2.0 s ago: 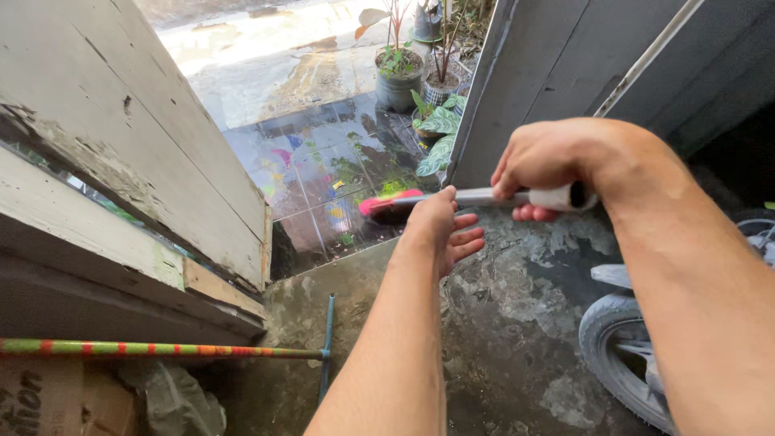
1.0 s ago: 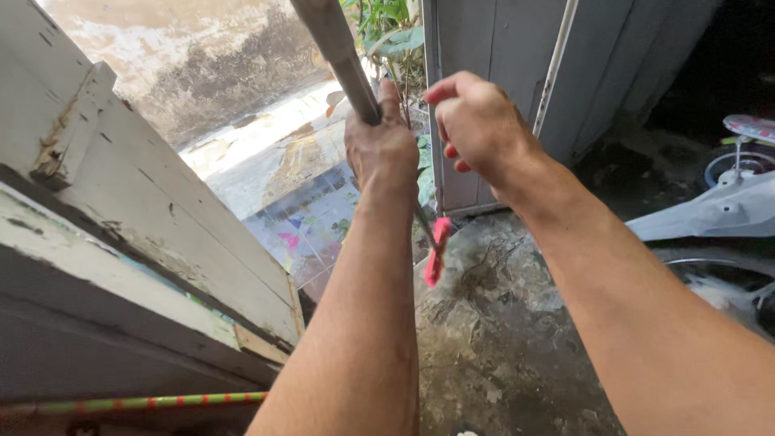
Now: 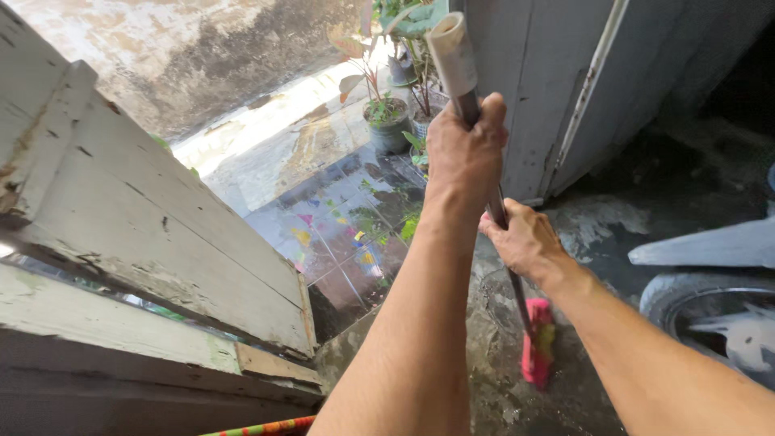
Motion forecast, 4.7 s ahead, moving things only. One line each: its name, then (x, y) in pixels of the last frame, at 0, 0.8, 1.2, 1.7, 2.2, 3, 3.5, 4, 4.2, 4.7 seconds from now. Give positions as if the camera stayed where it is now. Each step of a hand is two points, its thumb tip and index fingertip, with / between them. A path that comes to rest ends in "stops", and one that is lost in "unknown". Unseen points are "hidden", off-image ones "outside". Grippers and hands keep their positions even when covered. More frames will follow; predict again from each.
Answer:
pink broom with silver handle: (500, 224) (465, 159) (466, 178) (439, 217) (612, 429) (639, 418) (543, 262) (569, 245) (593, 255) hidden
left hand: (502, 98)/(498, 126) (586, 160)/(556, 111) (580, 197)/(552, 145) outside (582, 277)/(550, 300) (764, 347)/(736, 358) outside outside outside unknown
right hand: (481, 221)/(493, 218) (430, 188)/(431, 159) (426, 193)/(423, 155) (429, 203)/(431, 184) (586, 413)/(600, 396) (594, 399)/(609, 397) (498, 247)/(510, 240) (507, 224)/(516, 218) (526, 229)/(540, 225) outside

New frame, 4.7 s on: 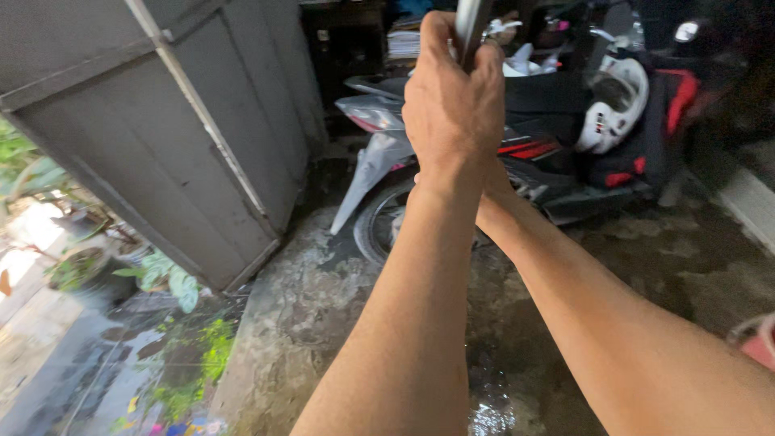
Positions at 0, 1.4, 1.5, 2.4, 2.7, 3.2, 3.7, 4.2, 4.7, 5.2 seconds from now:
pink broom with silver handle: (467, 48) (750, 307) (773, 325) (693, 356) (673, 339) (692, 350) outside outside outside outside
red bucket with dipper inside: (758, 343) (758, 343) (758, 343) (758, 343) outside outside outside outside outside outside
left hand: (485, 46)/(462, 34) outside outside (768, 373)/(763, 360) (737, 348)/(728, 338) outside/(755, 356) outside outside outside outside
right hand: (419, 168)/(426, 151) outside outside (773, 433)/outside (748, 427)/(737, 427) outside/(769, 399) outside outside outside outside

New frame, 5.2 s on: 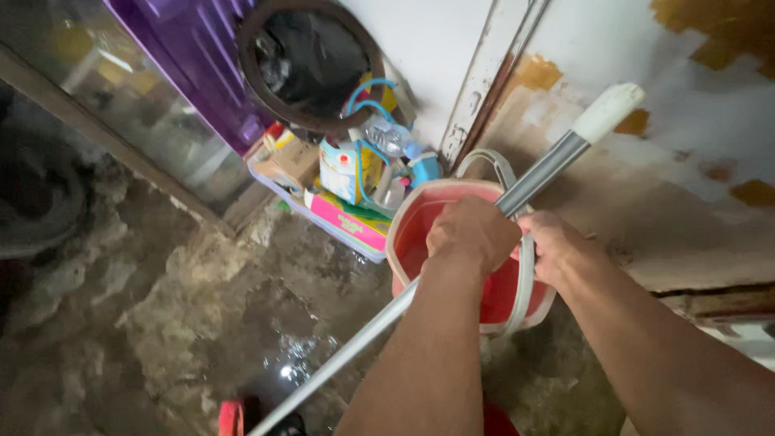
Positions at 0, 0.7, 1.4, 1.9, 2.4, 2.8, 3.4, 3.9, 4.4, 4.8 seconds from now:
pink broom with silver handle: (412, 291) (411, 279) outside outside hidden hidden hidden hidden hidden hidden
red bucket with dipper inside: (472, 258) (529, 279) outside hidden hidden hidden hidden hidden hidden hidden
left hand: (511, 223)/(490, 226) (477, 200)/(457, 201) unknown
right hand: (514, 216)/(508, 213) (454, 223)/(447, 219) outside outside unknown

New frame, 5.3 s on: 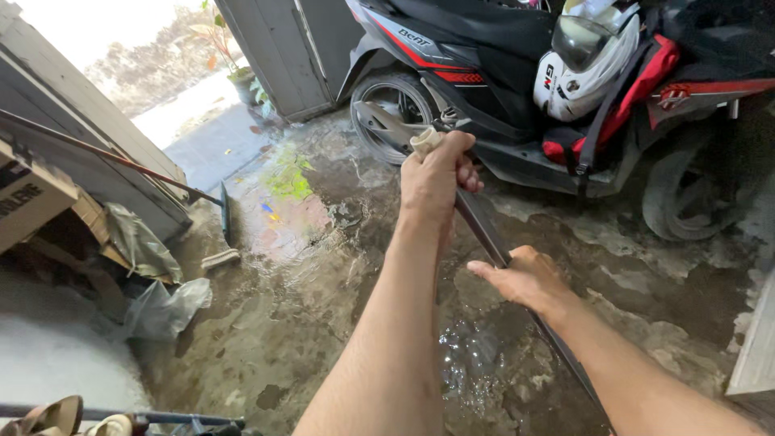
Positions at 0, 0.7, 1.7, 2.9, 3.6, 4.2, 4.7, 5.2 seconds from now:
pink broom with silver handle: (503, 260) (359, 109) (493, 206) outside (389, 146) (350, 4) (291, 123) (308, 147)
left hand: (468, 132)/(465, 145) (374, 4)/(376, 10) (460, 120)/(462, 134) outside (369, 24)/(372, 45) outside/(367, 13) (273, 9)/(280, 27) (287, 36)/(292, 45)
right hand: (475, 267)/(501, 282) (355, 129)/(359, 132) (484, 234)/(503, 240) (325, 85)/(331, 81) (376, 160)/(389, 169) (332, 141)/(335, 141) (278, 159)/(283, 164) (298, 165)/(312, 175)

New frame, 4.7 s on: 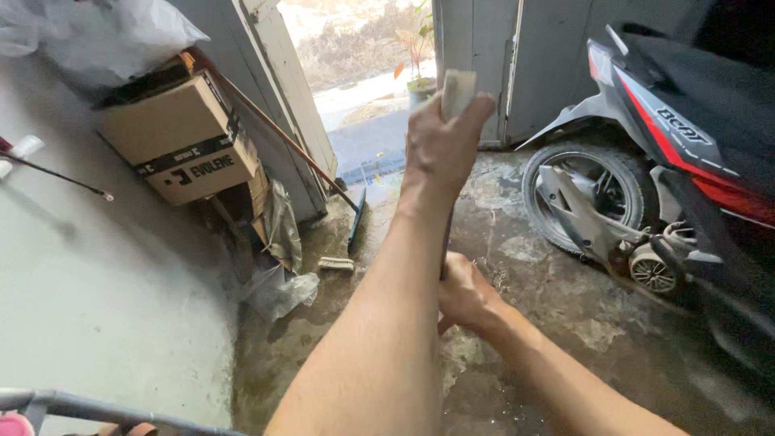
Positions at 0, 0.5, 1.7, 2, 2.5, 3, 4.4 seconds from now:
pink broom with silver handle: (446, 242) (449, 262) (363, 73) (377, 61) (417, 114) (463, 162) outside
left hand: (489, 103)/(483, 121) (485, 130)/(483, 138) (369, 77)/(376, 87) (381, 59)/(384, 74) outside/(421, 3) (449, 71)/(447, 87) outside
right hand: (410, 275)/(411, 275) (424, 267)/(435, 280) (311, 210)/(315, 221) (354, 180)/(358, 186) (413, 129)/(417, 132) (455, 184)/(458, 186) (436, 52)/(434, 62)

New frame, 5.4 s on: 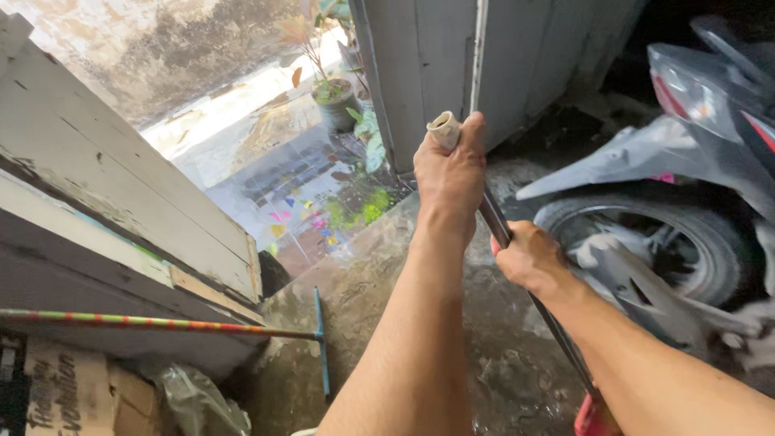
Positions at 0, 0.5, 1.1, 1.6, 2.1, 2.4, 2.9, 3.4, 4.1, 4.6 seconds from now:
pink broom with silver handle: (515, 254) (467, 136) (396, 208) (408, 212) (421, 238) (422, 256) (394, 234) (428, 207) (475, 226) (429, 168)
left hand: (482, 114)/(476, 139) (539, 19)/(517, 12) (506, 172)/(470, 163) (484, 237)/(435, 191) (468, 244)/(426, 238) (465, 247)/(424, 248) (418, 213)/(436, 201) outside/(400, 24) (443, 126)/(433, 135) (449, 31)/(439, 53)
right hand: (501, 246)/(495, 247) (441, 148)/(442, 148) (411, 160)/(414, 170) (436, 233)/(440, 241) (440, 255)/(442, 260) (453, 271)/(456, 284) (416, 217)/(410, 229) (402, 165)/(413, 156) (457, 234)/(452, 233) (409, 157)/(414, 165)

